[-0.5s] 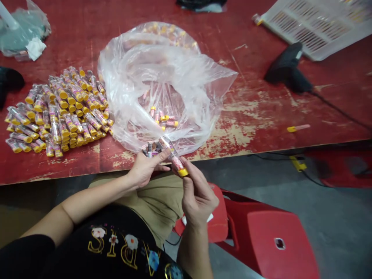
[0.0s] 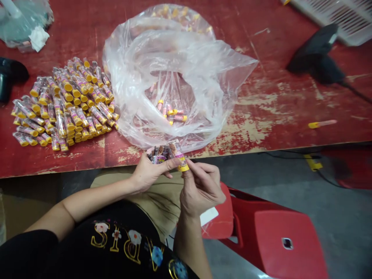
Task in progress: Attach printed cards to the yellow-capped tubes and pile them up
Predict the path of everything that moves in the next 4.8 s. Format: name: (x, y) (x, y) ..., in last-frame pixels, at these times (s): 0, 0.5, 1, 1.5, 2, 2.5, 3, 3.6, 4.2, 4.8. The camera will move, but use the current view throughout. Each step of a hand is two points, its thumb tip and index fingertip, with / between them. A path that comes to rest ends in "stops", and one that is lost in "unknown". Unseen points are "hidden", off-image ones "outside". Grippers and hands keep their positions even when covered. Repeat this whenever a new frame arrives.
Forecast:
stack of printed card sleeves: (158, 154) (154, 155) (101, 149) (121, 147) (132, 147) (130, 145) (136, 144) (138, 151) (120, 152) (119, 150)
yellow-capped tube: (179, 157) (174, 157) (108, 113) hidden hidden hidden hidden hidden hidden hidden
yellow-capped tube: hidden hidden hidden (175, 116) (164, 151) (173, 153) (170, 155) (158, 157) (133, 140) hidden
left hand: (187, 161)/(175, 157) (180, 162)/(170, 159) (108, 139)/(113, 141) (133, 142)/(134, 141) (148, 140)/(144, 141) (147, 134)/(140, 142) (156, 141)/(152, 142) (160, 157)/(156, 150) (132, 148)/(135, 147) (130, 146)/(129, 145)
right hand: (182, 166)/(189, 158) (177, 163)/(181, 160) (113, 118)/(112, 117) (175, 120)/(177, 118) (150, 143)/(150, 146) (167, 153)/(170, 145) (170, 166)/(173, 150) (163, 166)/(166, 155) (139, 144)/(139, 139) (175, 95)/(178, 90)

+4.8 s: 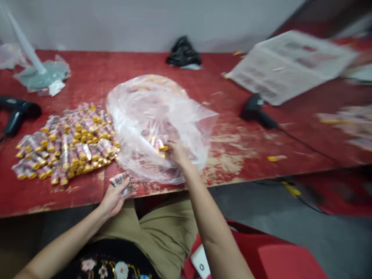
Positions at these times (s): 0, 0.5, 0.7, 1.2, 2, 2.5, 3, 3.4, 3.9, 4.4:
stack of printed card sleeves: (120, 183) (130, 180) (138, 184) (140, 181) (142, 184) (136, 182) (141, 185) (137, 190) (108, 181) (112, 183)
yellow-capped tube: (167, 147) (153, 187) (163, 188) (166, 189) (183, 198) (182, 202) (164, 193) (155, 188) (120, 166) hidden
left hand: (131, 179)/(129, 178) (148, 180)/(140, 174) (153, 182)/(144, 178) (160, 178)/(143, 181) (162, 177)/(152, 183) (157, 173)/(147, 181) (160, 179)/(152, 189) (157, 185)/(151, 190) (115, 167)/(119, 175) (120, 175)/(120, 174)
right hand: (167, 136)/(168, 132) (141, 186)/(144, 186) (149, 184)/(149, 184) (155, 181)/(153, 185) (179, 199)/(188, 192) (179, 209)/(187, 200) (171, 209)/(177, 198) (158, 196)/(162, 189) (127, 169)/(127, 165) (157, 145)/(154, 142)

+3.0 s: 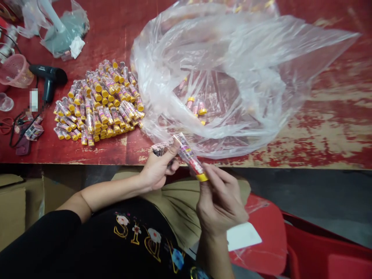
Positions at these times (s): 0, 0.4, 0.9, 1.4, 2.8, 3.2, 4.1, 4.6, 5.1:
stack of printed card sleeves: (162, 149) (157, 153) (127, 143) (132, 147) (156, 141) (158, 141) (164, 141) (160, 145) (136, 150)
yellow-capped tube: (192, 160) (180, 154) (140, 128) hidden hidden hidden hidden hidden hidden
yellow-capped tube: hidden hidden hidden (196, 104) (194, 157) (204, 161) (209, 166) (201, 165) (164, 161)
left hand: (189, 141)/(177, 155) (183, 147)/(175, 155) (134, 128)/(139, 139) (140, 140)/(141, 139) (184, 140)/(163, 140) unknown
right hand: (199, 179)/(211, 167) (183, 163)/(190, 156) (148, 132)/(148, 128) (194, 105)/(190, 102) (179, 143)/(176, 143) (196, 144)/(188, 148) (199, 168)/(210, 159) (198, 167)/(207, 162) (152, 152)/(156, 155)

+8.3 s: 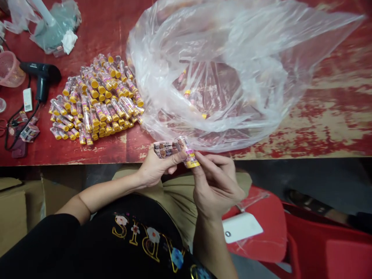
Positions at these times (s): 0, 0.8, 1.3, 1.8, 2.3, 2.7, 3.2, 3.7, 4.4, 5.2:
stack of printed card sleeves: (164, 150) (151, 145) (122, 148) (144, 134) (159, 136) (168, 135) (162, 140) (164, 140) (169, 145) (135, 143)
yellow-capped tube: (188, 153) (171, 145) (117, 97) hidden hidden hidden hidden hidden hidden hidden
yellow-capped tube: hidden hidden hidden (220, 105) (199, 147) (213, 148) (218, 166) (201, 157) (191, 152) (126, 100)
left hand: (192, 152)/(183, 157) (176, 147)/(172, 138) (135, 141)/(134, 138) (156, 126)/(161, 127) (186, 133)/(168, 130) (197, 132)/(174, 133) (192, 133)/(173, 141) (194, 141)/(180, 143) (199, 149)/(190, 151) (144, 135)/(147, 138)
right hand: (192, 163)/(199, 151) (178, 152)/(181, 146) (130, 102)/(124, 95) (199, 105)/(200, 107) (189, 133)/(183, 141) (207, 133)/(196, 137) (207, 167)/(220, 158) (201, 170)/(214, 152) (196, 161)/(203, 151) (131, 106)/(130, 103)

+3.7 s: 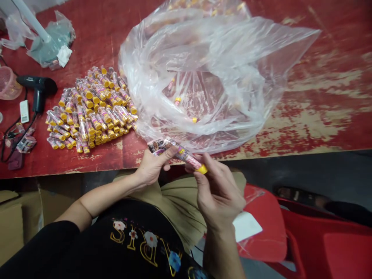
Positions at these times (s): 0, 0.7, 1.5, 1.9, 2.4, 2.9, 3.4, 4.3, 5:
stack of printed card sleeves: (157, 146) (162, 151) (131, 150) (134, 150) (145, 144) (153, 147) (153, 141) (155, 146) (154, 150)
yellow-capped tube: (192, 161) (183, 157) (119, 110) hidden hidden hidden hidden hidden hidden
yellow-capped tube: (192, 115) (192, 115) (192, 115) (198, 118) (221, 126) (186, 154) (189, 156) (195, 160) (177, 153)
left hand: (183, 146)/(173, 149) (188, 153)/(182, 155) (139, 141)/(142, 144) (141, 144)/(143, 143) (158, 137)/(162, 138) (174, 143)/(165, 144) (172, 131)/(166, 138) (178, 138)/(171, 142) (183, 155)/(171, 130)
right hand: (193, 173)/(203, 155) (188, 165)/(193, 155) (125, 115)/(123, 112) (185, 118)/(180, 112) (199, 130)/(205, 125) (175, 147)/(174, 148) unknown

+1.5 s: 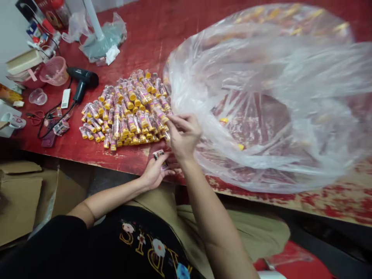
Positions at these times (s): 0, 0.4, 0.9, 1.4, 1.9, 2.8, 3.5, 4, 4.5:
stack of printed card sleeves: (160, 157) (162, 158) (179, 156) (191, 163) (191, 156) (194, 163) (194, 167) (172, 154) (154, 155)
yellow-capped tube: (237, 141) (248, 143) (281, 161) (225, 181) (230, 184) (239, 191) (218, 177) (200, 154) hidden
left hand: (172, 151)/(173, 155) (172, 155)/(174, 153) (197, 152)/(201, 155) (223, 167)/(204, 162) (221, 152)/(207, 157) (231, 163)/(213, 163) (237, 185)/(218, 149) (196, 154)/(189, 139) (163, 150)/(164, 146)
right hand: (166, 121)/(164, 117) (232, 139)/(227, 131) (253, 159)/(261, 154) (219, 170)/(213, 170) unknown

